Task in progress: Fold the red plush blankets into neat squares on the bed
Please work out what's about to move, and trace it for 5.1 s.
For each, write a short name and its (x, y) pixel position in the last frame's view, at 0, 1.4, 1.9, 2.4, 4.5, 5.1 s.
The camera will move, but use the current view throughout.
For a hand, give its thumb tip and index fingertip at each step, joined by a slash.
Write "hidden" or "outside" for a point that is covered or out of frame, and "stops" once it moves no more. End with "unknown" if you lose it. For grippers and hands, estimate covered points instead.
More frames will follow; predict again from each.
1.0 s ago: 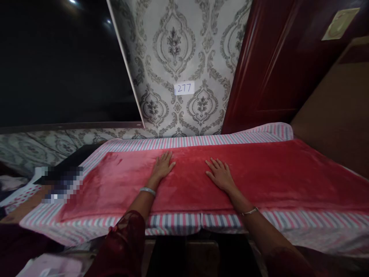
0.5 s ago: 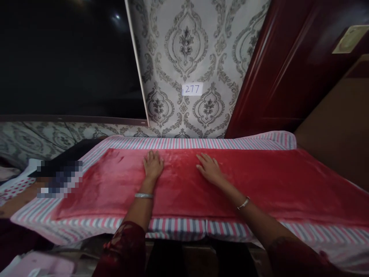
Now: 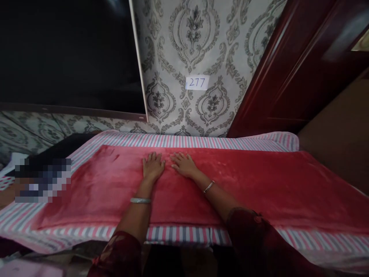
left hand: (163, 161)/(160, 155) (200, 157)/(197, 150) unknown
right hand: (171, 165)/(170, 157) (262, 153)/(258, 148) (288, 151)/(286, 148) (293, 152)/(290, 149) (358, 200)/(351, 191) (297, 190)/(292, 179)

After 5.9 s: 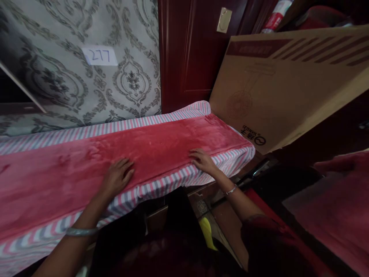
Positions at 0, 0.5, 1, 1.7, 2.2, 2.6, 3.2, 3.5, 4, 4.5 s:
left hand: (133, 171)/(135, 164) (145, 176)/(146, 179) (125, 177)/(128, 170) (113, 187)/(110, 173) (113, 188)/(115, 175) (112, 188)/(115, 175) (144, 165)/(144, 156) (175, 157)/(172, 148) (95, 186)/(90, 176) (94, 179)/(88, 173)
right hand: (190, 160)/(186, 156) (194, 158)/(188, 157) (202, 151)/(200, 145) (205, 154)/(203, 147) (145, 163)/(143, 151) (156, 159)/(153, 150) (181, 151)/(181, 144) (182, 152)/(181, 145) (182, 153)/(181, 145) (186, 141)/(185, 135)

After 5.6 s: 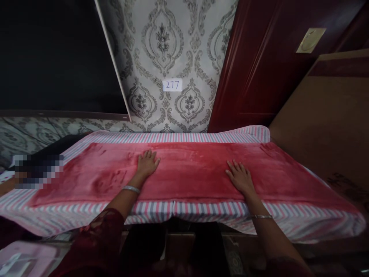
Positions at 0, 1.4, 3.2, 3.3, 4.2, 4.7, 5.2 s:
left hand: (160, 158)/(157, 153) (194, 152)/(193, 146) (83, 190)/(87, 181) (78, 192)/(80, 182) (108, 167)/(108, 160) (132, 157)/(133, 151) (115, 152)/(115, 147)
right hand: (227, 170)/(227, 162) (221, 163)/(220, 157) unknown

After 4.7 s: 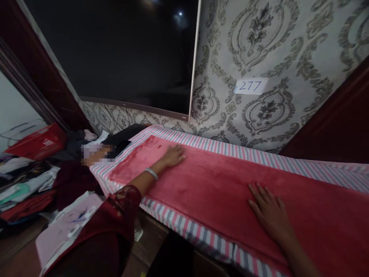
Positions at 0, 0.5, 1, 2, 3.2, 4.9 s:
left hand: (184, 157)/(184, 150) (167, 146)/(168, 141) (161, 146)/(159, 141) (156, 161)/(153, 153) (214, 182)/(214, 169) unknown
right hand: (251, 200)/(249, 186) (252, 203)/(250, 186) (251, 202)/(249, 186) (251, 197)/(248, 183) (264, 200)/(263, 186) outside

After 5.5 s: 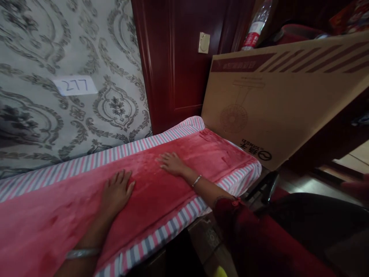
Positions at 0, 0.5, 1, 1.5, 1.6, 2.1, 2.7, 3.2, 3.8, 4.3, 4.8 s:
left hand: (131, 183)/(130, 173) (130, 184)/(129, 173) (131, 184)/(130, 174) (130, 185)/(129, 175) (130, 185)/(129, 175) (128, 189)/(128, 176) (133, 185)/(131, 175) (134, 186)/(130, 175) (134, 185)/(131, 174) (135, 183)/(134, 174) (145, 236)/(147, 212)
right hand: (160, 166)/(157, 160) (214, 146)/(215, 141) (170, 156)/(168, 149) (175, 146)/(174, 141) (185, 141)/(185, 137) (201, 136)/(201, 133) (181, 141)/(179, 138) (149, 158)/(148, 152) (214, 146)/(216, 142) (183, 171)/(180, 162) (176, 196)/(171, 185)

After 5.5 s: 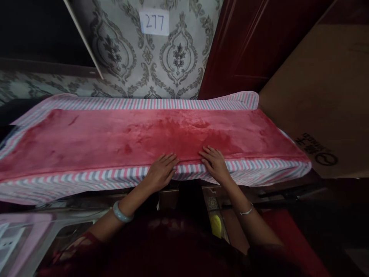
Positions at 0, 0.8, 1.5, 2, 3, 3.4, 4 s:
left hand: (174, 169)/(179, 160) (147, 170)/(147, 158) (101, 172)/(98, 161) (51, 179)/(45, 172) unknown
right hand: (201, 159)/(196, 152) (193, 163)/(189, 154) (172, 165)/(168, 156) (172, 166)/(168, 157) (172, 165)/(167, 156) stops

